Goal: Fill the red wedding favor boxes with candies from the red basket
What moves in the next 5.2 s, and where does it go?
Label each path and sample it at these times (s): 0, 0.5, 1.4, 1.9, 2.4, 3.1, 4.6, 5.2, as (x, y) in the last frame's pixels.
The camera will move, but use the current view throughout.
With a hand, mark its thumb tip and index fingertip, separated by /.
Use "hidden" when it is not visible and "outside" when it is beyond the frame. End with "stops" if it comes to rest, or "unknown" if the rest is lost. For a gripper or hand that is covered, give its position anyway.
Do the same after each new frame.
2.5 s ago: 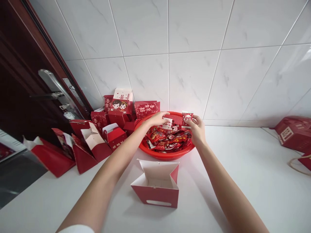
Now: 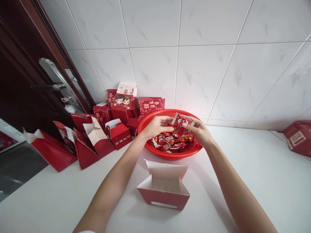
left hand: (177, 131)/(178, 121) (179, 126)/(176, 127) (178, 126)/(172, 126) (177, 126)/(172, 129) (176, 127)/(170, 130) (162, 134)/(160, 133) (168, 131)/(169, 115) (171, 131)/(171, 117)
right hand: (183, 123)/(179, 118) (182, 125)/(178, 119) (181, 125)/(178, 123) (180, 125)/(179, 124) (181, 120)/(182, 126) (181, 123)/(180, 124) (186, 119)/(185, 119) (187, 120)/(187, 119)

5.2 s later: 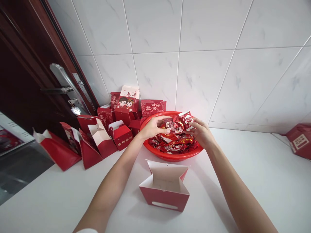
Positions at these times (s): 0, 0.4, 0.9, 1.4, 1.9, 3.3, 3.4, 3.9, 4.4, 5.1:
left hand: (171, 132)/(172, 119) (175, 135)/(176, 123) (174, 134)/(176, 121) (168, 138)/(169, 122) (169, 129)/(168, 118) (155, 144)/(159, 135) (154, 146)/(159, 135) (168, 130)/(169, 126) (173, 133)/(173, 129) (175, 134)/(168, 135)
right hand: (187, 122)/(187, 121) (184, 123)/(184, 124) stops

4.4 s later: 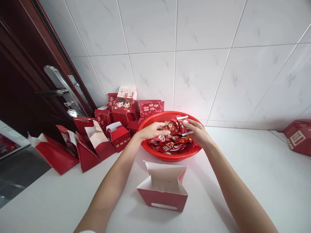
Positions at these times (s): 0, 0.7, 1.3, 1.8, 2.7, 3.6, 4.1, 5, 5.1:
left hand: (172, 134)/(172, 129) (173, 134)/(167, 135) (167, 129)/(161, 133) (149, 140)/(156, 140) (154, 143)/(159, 140) (176, 127)/(171, 121) (178, 126)/(174, 125) (167, 130)/(165, 129) (169, 129)/(169, 127)

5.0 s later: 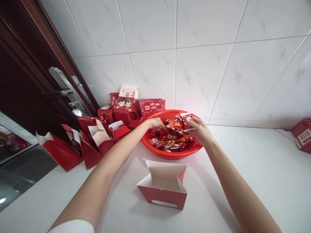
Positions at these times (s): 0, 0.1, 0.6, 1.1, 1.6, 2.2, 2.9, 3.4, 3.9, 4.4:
left hand: (168, 129)/(167, 128) (171, 128)/(170, 126) (170, 125)/(174, 119) (160, 138)/(161, 133) (163, 131)/(161, 133) (170, 142)/(165, 137) (168, 133)/(163, 134) unknown

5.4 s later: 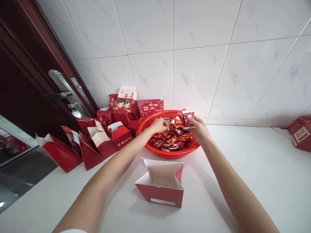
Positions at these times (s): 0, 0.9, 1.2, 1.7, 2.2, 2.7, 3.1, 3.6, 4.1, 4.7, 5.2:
red favor box with window: (161, 184) (161, 184) (161, 184) (161, 184) (161, 184) (161, 184) (161, 184) (161, 184) (161, 184) (177, 199) (178, 200)
bunch of red and white wrapped candies: (186, 120) (185, 120) (186, 120) (186, 119) (189, 118) (188, 119) (188, 119) (174, 121) (183, 144) (175, 198) (174, 196)
left hand: (165, 130)/(168, 131) (169, 146)/(171, 145) (174, 141)/(172, 143) (173, 142)/(176, 138) (172, 125)/(171, 124) unknown
right hand: (186, 115)/(185, 117) (185, 116)/(184, 117) (185, 116)/(184, 117) (186, 115)/(184, 117) (189, 114)/(188, 116) (188, 114)/(187, 117) (188, 115)/(187, 116) (176, 118)/(171, 115) (185, 145)/(180, 141) (177, 201)/(162, 194) (176, 200)/(159, 196)

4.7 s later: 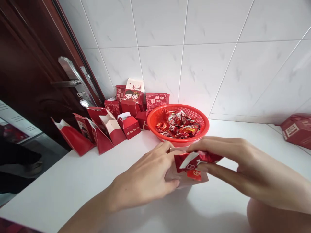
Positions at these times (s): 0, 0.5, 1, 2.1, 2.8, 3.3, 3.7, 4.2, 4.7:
red favor box with window: (187, 173) (188, 174) (184, 173) (186, 172) (178, 168) (182, 172) (181, 159) (175, 151) (179, 146)
bunch of red and white wrapped candies: (195, 162) (193, 163) (190, 164) (203, 156) (177, 166) (181, 169) (181, 174) (174, 167) (183, 163)
left hand: (180, 178)/(191, 158) (182, 181)/(191, 158) (181, 178)/(186, 158) (183, 177)/(185, 162) (183, 173)/(184, 159) (183, 177)/(188, 157) (180, 152)/(178, 139) (174, 137)/(174, 133) (170, 127)/(164, 107)
right hand: (198, 163)/(185, 160) (194, 165)/(180, 163) (193, 164)/(178, 163) (198, 158)/(194, 160) (192, 162)/(186, 170) (196, 166)/(190, 173) (202, 148)/(197, 144) (193, 138)/(189, 128) (189, 129)/(188, 131)

